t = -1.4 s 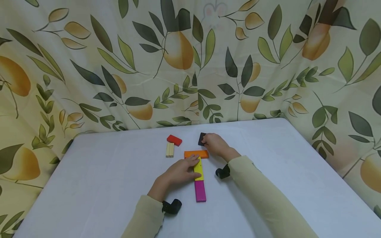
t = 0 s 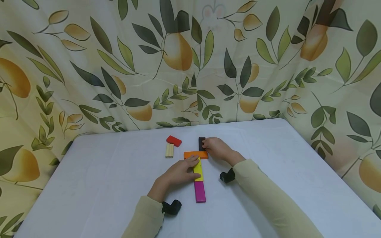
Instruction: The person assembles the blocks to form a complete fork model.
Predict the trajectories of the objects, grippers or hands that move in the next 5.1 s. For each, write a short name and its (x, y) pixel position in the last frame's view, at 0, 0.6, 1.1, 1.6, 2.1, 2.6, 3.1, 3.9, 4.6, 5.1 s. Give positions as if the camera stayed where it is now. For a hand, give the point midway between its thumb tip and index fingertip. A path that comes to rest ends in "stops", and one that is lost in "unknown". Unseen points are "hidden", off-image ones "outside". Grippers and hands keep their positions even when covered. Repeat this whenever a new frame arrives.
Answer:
right hand: (210, 149) (211, 150) (211, 150) (212, 150) (212, 150) (212, 151) (213, 149) (204, 146) (205, 157) (202, 164)

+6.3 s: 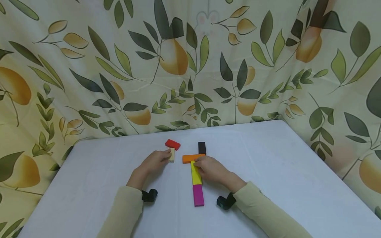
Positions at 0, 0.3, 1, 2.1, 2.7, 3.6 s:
pale wooden block: (171, 155) (174, 154) (178, 150) (184, 147) (186, 146) (190, 147)
left hand: (178, 157) (181, 157) (185, 151) (191, 149) (194, 148) (198, 148)

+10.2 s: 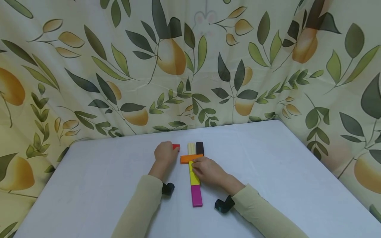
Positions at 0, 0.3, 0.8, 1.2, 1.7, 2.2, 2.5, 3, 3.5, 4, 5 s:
red block: (174, 148) (174, 147) (175, 147) (175, 148) (175, 148) (175, 148) (174, 148) (177, 148) (177, 148) (179, 148) (182, 149)

